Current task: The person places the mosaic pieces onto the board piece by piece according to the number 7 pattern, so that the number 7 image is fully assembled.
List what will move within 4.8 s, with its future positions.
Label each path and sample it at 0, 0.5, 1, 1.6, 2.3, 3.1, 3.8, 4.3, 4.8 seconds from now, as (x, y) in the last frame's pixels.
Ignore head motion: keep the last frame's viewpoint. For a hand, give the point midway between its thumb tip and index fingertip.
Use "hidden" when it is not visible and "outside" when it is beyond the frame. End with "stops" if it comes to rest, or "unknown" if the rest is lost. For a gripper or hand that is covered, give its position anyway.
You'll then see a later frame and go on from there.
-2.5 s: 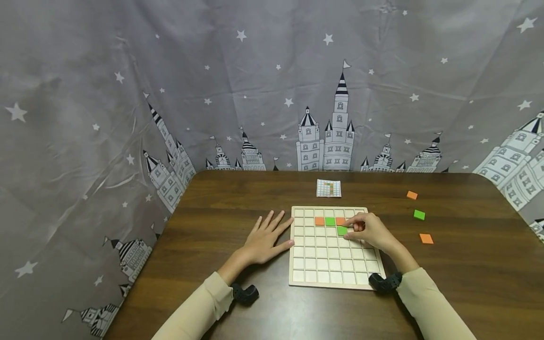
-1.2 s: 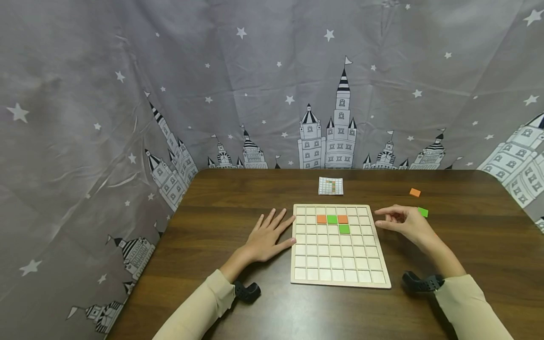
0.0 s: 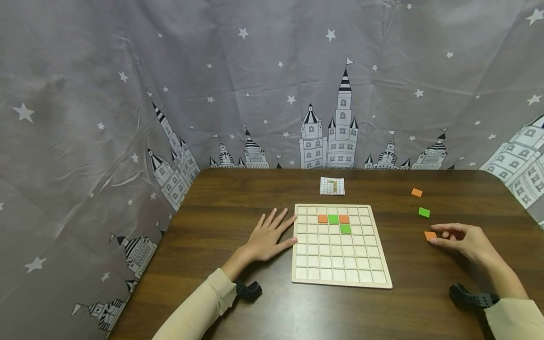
orange mosaic tile: (431, 235) (430, 236) (430, 236) (430, 232) (406, 227) (368, 229) (349, 233) (347, 237) (347, 238)
right hand: (420, 234) (420, 237) (421, 237) (421, 233) (396, 228) (357, 230) (339, 235) stops

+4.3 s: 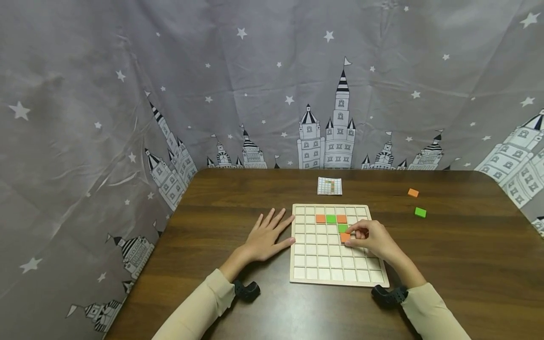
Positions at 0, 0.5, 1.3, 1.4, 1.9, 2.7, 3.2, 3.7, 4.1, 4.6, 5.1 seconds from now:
right hand: (336, 238) (335, 238) (341, 229) (346, 225) (374, 212) (406, 210) stops

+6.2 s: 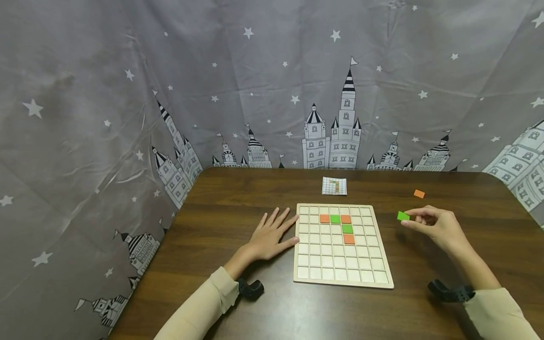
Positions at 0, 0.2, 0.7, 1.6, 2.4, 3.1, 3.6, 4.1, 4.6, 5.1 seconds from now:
green mosaic tile: (403, 216) (398, 220) (380, 228) (358, 242) (351, 248) stops
right hand: (394, 219) (387, 222) (370, 230) (347, 243) (342, 249) (341, 250) (342, 246) (359, 230) (387, 209) (404, 197)

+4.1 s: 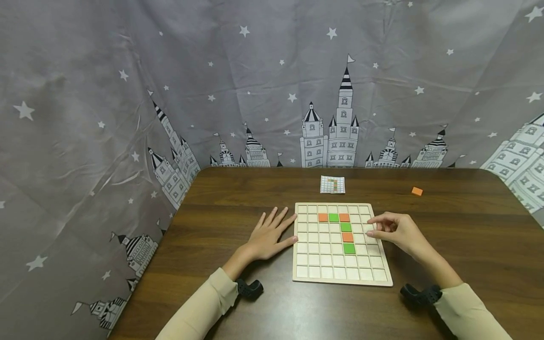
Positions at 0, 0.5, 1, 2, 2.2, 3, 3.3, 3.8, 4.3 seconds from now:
orange mosaic tile: (417, 191) (417, 191) (417, 191) (417, 191) (418, 190) (417, 192) (418, 191) (414, 190) (405, 196)
right hand: (358, 228) (385, 207) (402, 195) (403, 190) (404, 192) (407, 193) (408, 192) (404, 191) (397, 197)

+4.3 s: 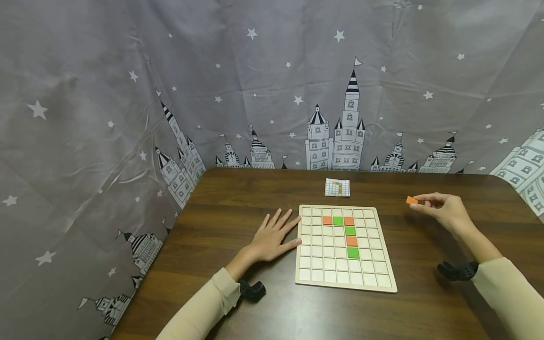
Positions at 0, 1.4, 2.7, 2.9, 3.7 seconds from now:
orange mosaic tile: (411, 201) (374, 243) (355, 265) (355, 264) hidden
right hand: (403, 202) (364, 243) (345, 265) (344, 265) unknown

